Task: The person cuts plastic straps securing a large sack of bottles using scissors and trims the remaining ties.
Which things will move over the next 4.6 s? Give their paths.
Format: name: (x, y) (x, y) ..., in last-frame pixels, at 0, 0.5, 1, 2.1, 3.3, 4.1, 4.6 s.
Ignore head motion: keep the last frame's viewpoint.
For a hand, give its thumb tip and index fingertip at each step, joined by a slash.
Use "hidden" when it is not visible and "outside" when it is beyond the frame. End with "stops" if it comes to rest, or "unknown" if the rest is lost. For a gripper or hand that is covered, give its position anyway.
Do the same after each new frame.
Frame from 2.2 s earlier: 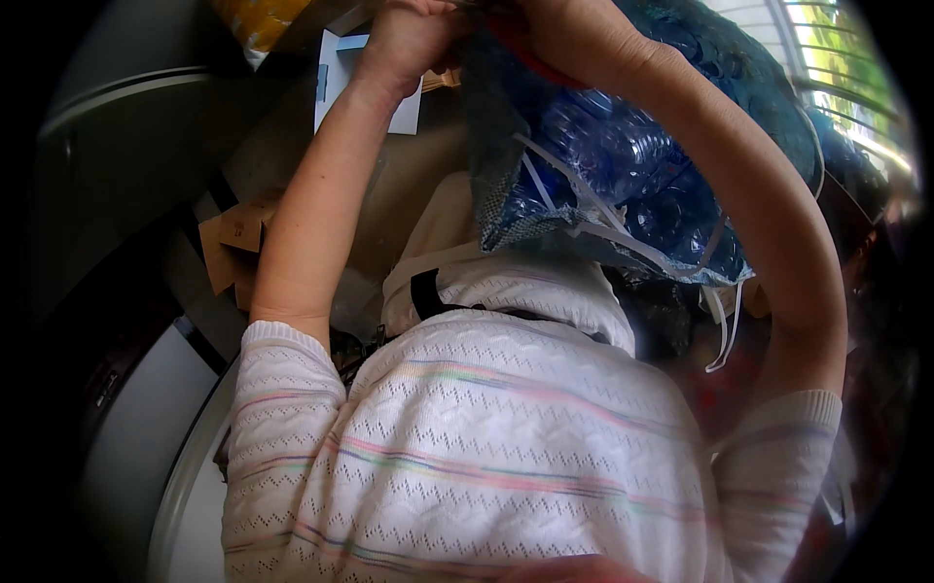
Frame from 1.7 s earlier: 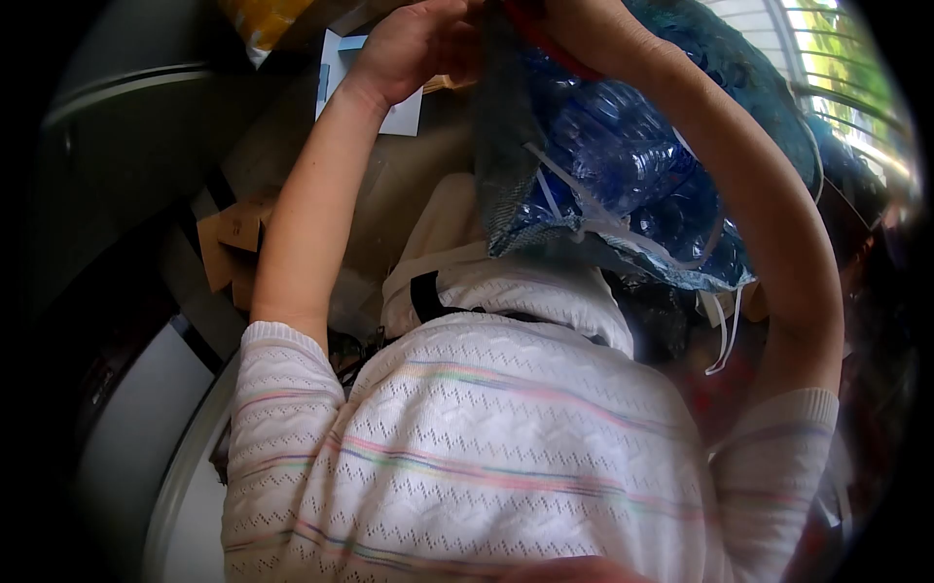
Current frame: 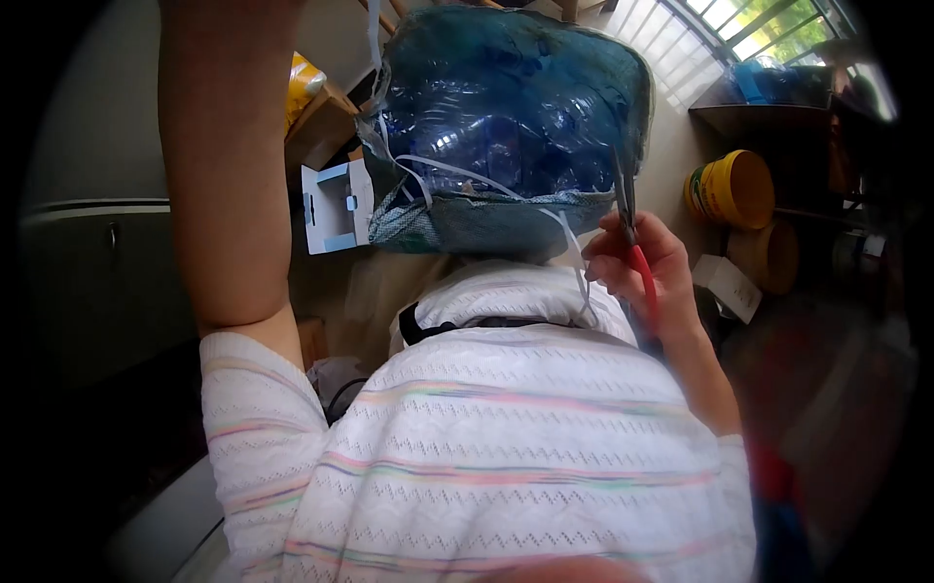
red-handled scissors: (632, 240) (612, 194) (568, 111) (486, 22) (457, 53) (455, 52) (424, 23)
large blue-green woven sack of plastic bottles: (504, 131) (504, 131) (504, 131) (488, 132) (498, 149) (497, 150) (482, 137)
white plastic strap: (467, 175) (502, 163) (568, 145) (439, 92) (456, 102) (461, 104) (415, 118)

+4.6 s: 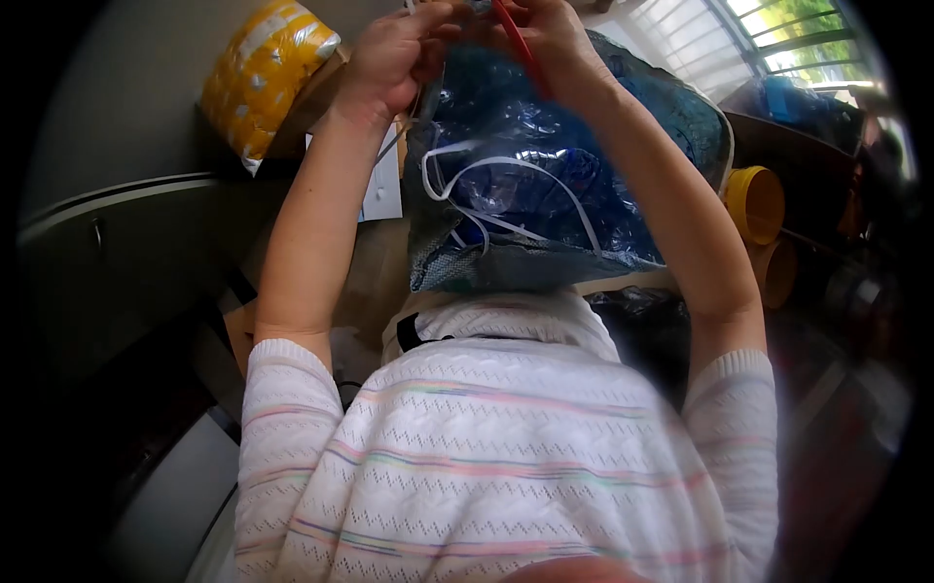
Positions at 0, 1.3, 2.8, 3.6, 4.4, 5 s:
red-handled scissors: (508, 26) (631, 26) (509, 30) (507, 30) (562, 8) (563, 41)
white plastic strap: (489, 160) (559, 103) (628, 183) (616, 160) (600, 150) (490, 29)
left hand: (434, 4)/(459, 5) (590, 142)/(601, 141) (464, 26)/(471, 31) outside/(453, 1) outside outside
right hand: (466, 25)/outside (580, 36)/(576, 14) (498, 3)/outside (497, 0)/outside outside (566, 53)/(553, 26)

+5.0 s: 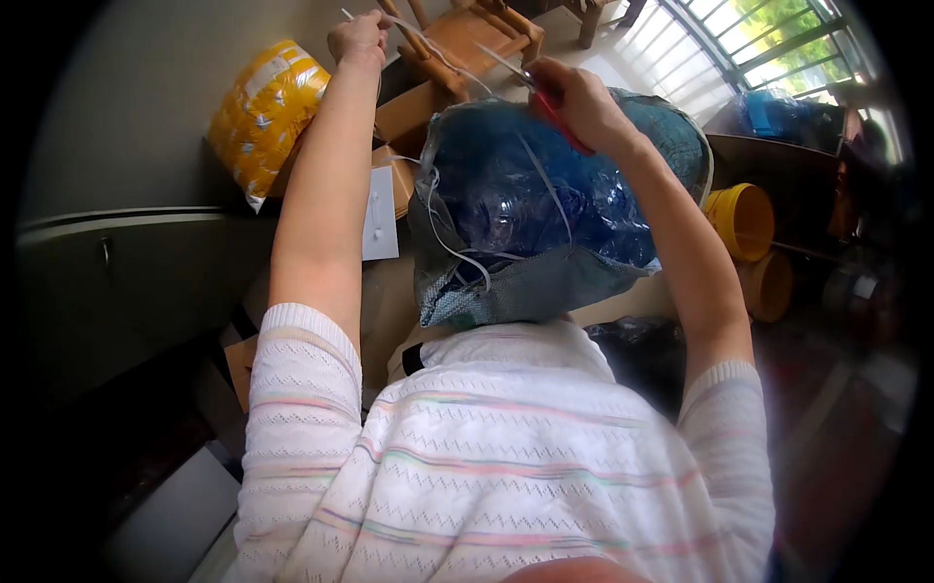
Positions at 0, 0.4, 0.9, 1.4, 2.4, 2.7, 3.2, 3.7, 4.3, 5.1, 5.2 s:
red-handled scissors: (536, 92) (564, 110) (719, 170) (594, 186) (647, 304) (641, 296) (642, 293) (654, 299) stops
large blue-green woven sack of plastic bottles: (540, 204) (540, 204) (540, 204) (540, 204) (548, 227) (549, 230) (541, 228) (548, 225) (563, 224) (567, 188) (569, 183)
white plastic strap: (474, 80) (475, 48) (703, 157) (624, 336) (500, 199) (499, 206) (508, 199) (510, 205) (535, 214) (553, 231) (533, 238)
left hand: (372, 8)/(374, 12) outside (759, 124)/(756, 133) (855, 340)/(828, 369) (620, 237)/(612, 231) (626, 240)/(619, 232) (631, 237)/(622, 229) (632, 233)/(624, 227) (645, 234)/(636, 227) (647, 255)/(651, 242) (640, 263)/(646, 246)
right hand: (538, 102)/(526, 78) (555, 124)/(546, 96) (692, 165)/(686, 132) (565, 204)/(561, 172) (639, 318)/(639, 296) (634, 306)/(635, 281) (634, 304)/(633, 282) (644, 309)/(645, 292) (648, 296)/(651, 273) (637, 303)/(632, 286) (638, 306)/(634, 289)

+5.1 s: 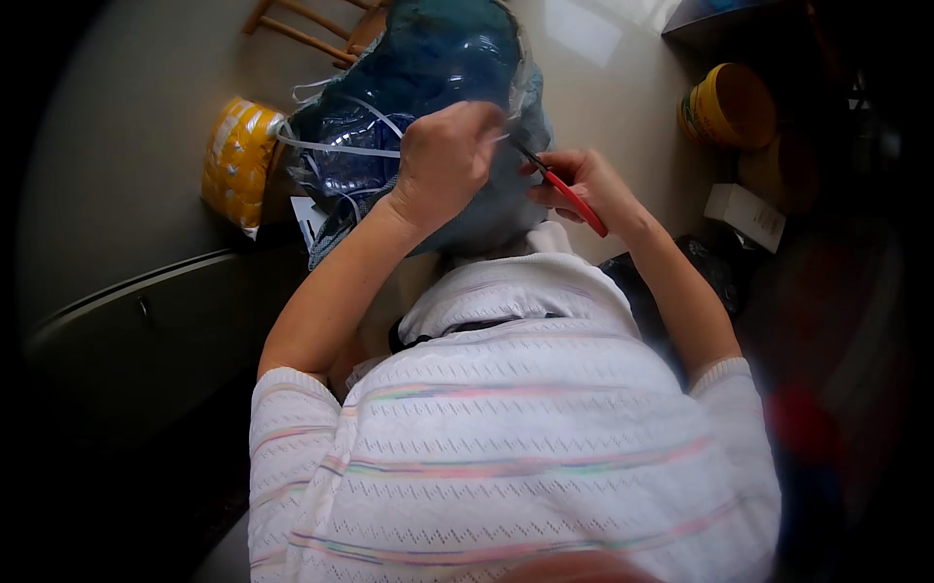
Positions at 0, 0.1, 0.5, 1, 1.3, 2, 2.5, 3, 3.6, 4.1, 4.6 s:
red-handled scissors: (552, 178) (552, 179) (550, 186) (551, 128) (554, 136) (559, 140) (559, 134) (551, 134) (558, 140) stops
large blue-green woven sack of plastic bottles: (423, 109) (422, 104) (414, 114) (417, 126) (408, 127) stops
white plastic strap: (350, 149) (335, 162) (357, 153) (364, 160) (346, 165) (358, 152) (353, 129) (361, 113) (363, 115) (362, 120) (360, 125)
left hand: (495, 133)/(491, 116) (490, 144)/(485, 122) (497, 164)/(501, 152) (500, 178)/(503, 157) (470, 161)/(482, 139) (495, 144)/(499, 136) (492, 148)/(497, 137) (498, 156)/(500, 150) (495, 155)/(496, 148) (499, 155)/(501, 146) (504, 148)/(506, 139)
right hand: (531, 195)/(523, 179) (533, 199)/(525, 182) (527, 203)/(522, 185) (523, 144)/(534, 125) (520, 148)/(535, 124) (523, 152)/(540, 126) (525, 151)/(537, 126) (523, 153)/(531, 123) (528, 156)/(536, 128) stops

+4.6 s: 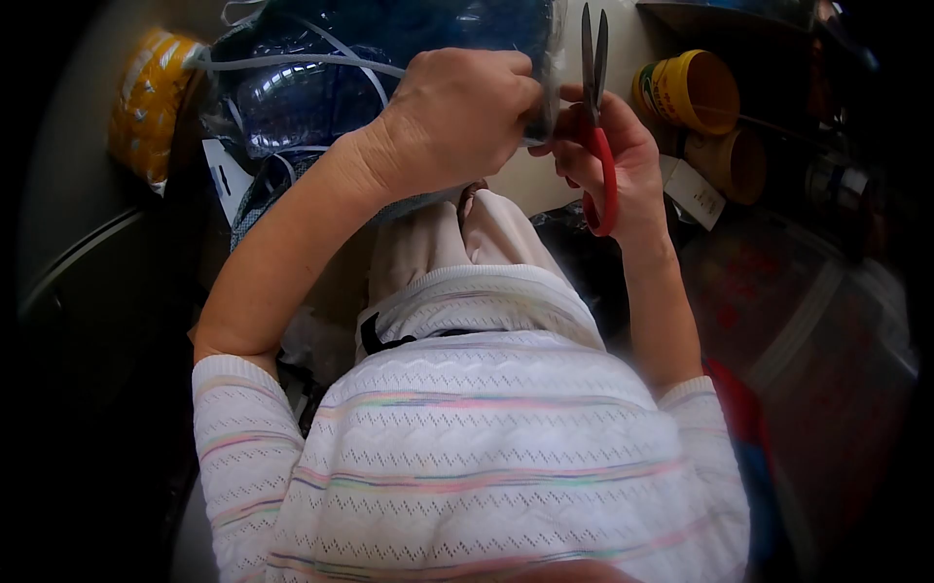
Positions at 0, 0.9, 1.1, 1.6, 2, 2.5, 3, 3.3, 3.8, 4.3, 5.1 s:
red-handled scissors: (595, 124) (593, 102) (591, 92) (610, 107) (568, 200) (543, 180) (546, 155) (566, 184) (582, 112) (583, 114) (577, 109)
large blue-green woven sack of plastic bottles: (379, 73) (410, 84) (410, 78) (408, 97) (415, 105) (409, 101) (389, 67) (393, 64) (387, 75) (385, 75) (377, 90)
white plastic strap: (314, 58) (310, 96) (316, 96) (308, 123) (304, 116) (293, 143) (304, 149) (303, 147) (312, 160) (299, 109) (303, 125)
left hand: (515, 116)/(522, 107) (513, 110)/(510, 116) (520, 126)/(514, 109) (517, 120)/(517, 104) (501, 92)/(502, 82) (482, 108)/(487, 96) (498, 136)/(512, 126) (492, 129)/(506, 116) (504, 148)/(521, 134) (514, 108)/(524, 98) (509, 111)/(520, 103)
right hand: (557, 145)/(558, 95) (551, 115)/(561, 73) (553, 98)/(558, 64) (570, 116)/(572, 84) (540, 213)/(542, 184) (522, 194)/(526, 161) (532, 163)/(533, 130) (546, 199)/(536, 171) (540, 123)/(549, 92) (548, 118)/(554, 94) (536, 126)/(546, 102)

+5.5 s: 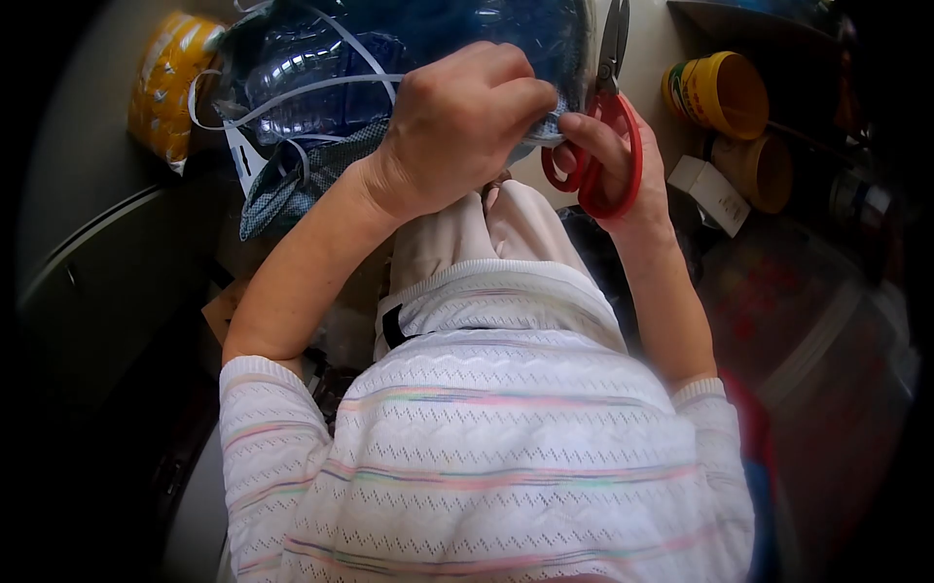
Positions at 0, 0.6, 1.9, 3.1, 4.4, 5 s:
red-handled scissors: (606, 99) (600, 100) (632, 96) (555, 153) (587, 104) (598, 111)
large blue-green woven sack of plastic bottles: (401, 67) (396, 73) (412, 79) (405, 84) (365, 72) (371, 70)
white plastic strap: (314, 87) (310, 91) (311, 109) (279, 112) (283, 127) (283, 88)
left hand: (535, 108)/(545, 98) (524, 108)/(533, 99) (532, 112)/(524, 105) (488, 90)/(483, 77) (473, 162)/(503, 123) (503, 105)/(509, 90)
right hand: (565, 115)/(576, 96) (556, 116)/(567, 85) (590, 115)/(595, 64) (547, 168)/(545, 127) (541, 109)/(558, 79) (551, 117)/(566, 83)

